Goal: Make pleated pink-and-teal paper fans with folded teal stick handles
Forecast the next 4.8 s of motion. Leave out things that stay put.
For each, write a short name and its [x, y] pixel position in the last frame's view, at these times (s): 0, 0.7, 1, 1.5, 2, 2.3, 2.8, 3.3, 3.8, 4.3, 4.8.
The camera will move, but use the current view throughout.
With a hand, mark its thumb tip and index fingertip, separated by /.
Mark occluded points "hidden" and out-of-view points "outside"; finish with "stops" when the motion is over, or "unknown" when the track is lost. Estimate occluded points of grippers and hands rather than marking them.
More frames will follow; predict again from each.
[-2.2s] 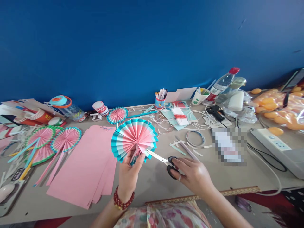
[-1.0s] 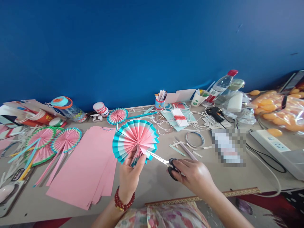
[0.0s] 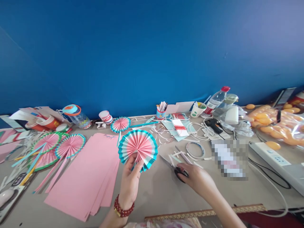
pleated pink-and-teal paper fan: [138, 149] [141, 151] [147, 151] [144, 160] [141, 174] [141, 174] [140, 174] [145, 178] [145, 169] [145, 170] [144, 174]
black-handled scissors: [174, 168] [176, 184] stops
left hand: [141, 159]/[139, 152] [148, 161]/[146, 155] [137, 164]/[145, 159] [139, 166]/[136, 157] [127, 164]/[132, 158] [132, 160]/[137, 160] [134, 160]/[136, 163] [139, 163]/[142, 160] [136, 157]/[135, 159] [135, 158]/[137, 158] [137, 162]/[139, 163]
right hand: [182, 172]/[179, 170] [165, 163]/[162, 149] [158, 152]/[157, 143] [149, 169]/[153, 146] [152, 172]/[149, 159] [151, 176]/[147, 166] [151, 176]/[147, 167] [148, 161]/[148, 155] [155, 156]/[156, 156] [154, 158]/[156, 157] [151, 167]/[148, 156]

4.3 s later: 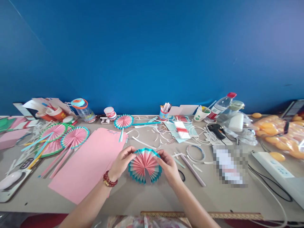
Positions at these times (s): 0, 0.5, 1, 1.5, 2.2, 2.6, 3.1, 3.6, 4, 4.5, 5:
pleated pink-and-teal paper fan: [145, 167] [144, 169] [144, 173] [146, 173] [145, 173] [145, 170] [142, 161] [141, 152] [139, 146] [141, 144] [141, 144]
left hand: [136, 154]/[138, 154] [138, 157]/[140, 159] [139, 157]/[139, 160] [145, 161]/[143, 159] [144, 158]/[143, 157] [139, 155]/[141, 153] [134, 151]/[135, 148] [132, 142]/[133, 140] [138, 146]/[136, 137] [144, 153]/[144, 142] [145, 157]/[146, 145]
right hand: [155, 156]/[156, 155] [151, 163]/[149, 153] [150, 160]/[150, 160] [150, 158]/[151, 158] [150, 157]/[150, 157] [152, 153]/[152, 154] [160, 154]/[159, 149] [170, 169]/[164, 162] [165, 159]/[161, 153] stops

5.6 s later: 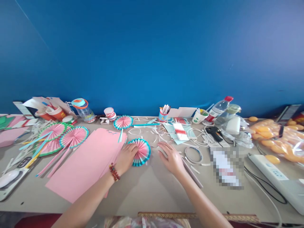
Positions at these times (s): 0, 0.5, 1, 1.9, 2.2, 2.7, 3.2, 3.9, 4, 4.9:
pleated pink-and-teal paper fan: [139, 152] [137, 155] [134, 157] [134, 154] [132, 152] [133, 154] [135, 154] stops
black-handled scissors: [172, 158] [172, 158] [172, 158] [177, 163] [180, 164] [169, 167] [169, 168] [170, 169] [170, 170] [169, 172]
left hand: [133, 153]/[141, 151] [127, 158]/[130, 155] unknown
right hand: [159, 150]/[155, 145] [146, 148]/[144, 150] [149, 156]/[147, 157] [180, 167]/[181, 168] [181, 171]/[182, 167] [175, 173]/[175, 169] [176, 173]/[176, 170] [176, 174]/[176, 172] [176, 174]/[177, 172] [177, 178]/[177, 174]

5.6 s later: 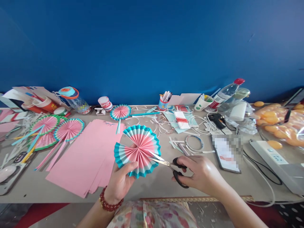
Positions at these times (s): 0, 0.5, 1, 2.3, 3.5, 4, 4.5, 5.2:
left hand: [137, 160]/[135, 145] [137, 160]/[134, 144] [137, 161]/[135, 145] [137, 162]/[134, 146] [139, 163]/[136, 147] [140, 163]/[138, 147] [140, 163]/[138, 148] [140, 163]/[139, 150]
right hand: [178, 172]/[179, 167] [178, 174]/[180, 168] [179, 172]/[180, 168] [180, 172]/[180, 168] [179, 170]/[180, 167] [179, 168]/[179, 165] [179, 167]/[180, 165] [178, 165]/[180, 165]

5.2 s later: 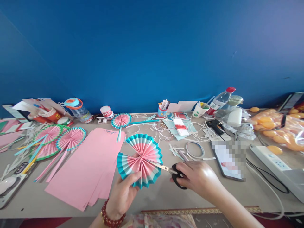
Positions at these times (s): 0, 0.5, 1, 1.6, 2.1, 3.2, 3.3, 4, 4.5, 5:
pleated pink-and-teal paper fan: [140, 160] [140, 159] [141, 159] [139, 158] [142, 159] [141, 157] [140, 156] [136, 154] [138, 153] [145, 160]
black-handled scissors: [170, 170] [169, 169] [169, 169] [175, 161] [157, 157] [173, 135] [175, 135] [168, 160] [170, 152] [170, 152]
left hand: [140, 170]/[140, 157] [141, 170]/[139, 164] [141, 170]/[141, 165] [140, 167]/[139, 157] [144, 168]/[141, 161] [141, 165]/[139, 156] [139, 163]/[137, 156] [126, 165]/[129, 152] [133, 162]/[136, 151] [127, 154]/[137, 152]
right hand: [178, 173]/[180, 172] [177, 173]/[179, 172] [176, 170]/[178, 171] [175, 170]/[181, 165] [166, 164]/[161, 155] [170, 141]/[171, 135] [176, 140]/[177, 133] [173, 163]/[172, 160] [164, 151]/[162, 149] [154, 152]/[152, 149]

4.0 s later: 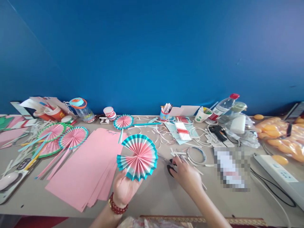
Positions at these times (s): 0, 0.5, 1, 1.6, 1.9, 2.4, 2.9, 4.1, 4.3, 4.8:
pleated pink-and-teal paper fan: [138, 156] [140, 156] [147, 163] [151, 165] [147, 161] [138, 148] [140, 143] stops
black-handled scissors: [169, 165] [172, 157] stops
left hand: [127, 167]/[130, 154] [135, 164]/[138, 153] [129, 156]/[139, 155] [140, 158]/[140, 157] [136, 158]/[137, 156] [128, 149]/[127, 150] [130, 159]/[130, 149] [139, 167]/[142, 155] [138, 165]/[142, 157] [137, 165]/[141, 162]
right hand: [174, 168]/[173, 165] [166, 155]/[163, 153] [156, 155]/[154, 152] [155, 152]/[155, 151] [159, 147]/[156, 147] [167, 162]/[161, 156] [164, 166]/[159, 160] [169, 154]/[164, 151] [180, 145]/[178, 141] [194, 132]/[192, 132]

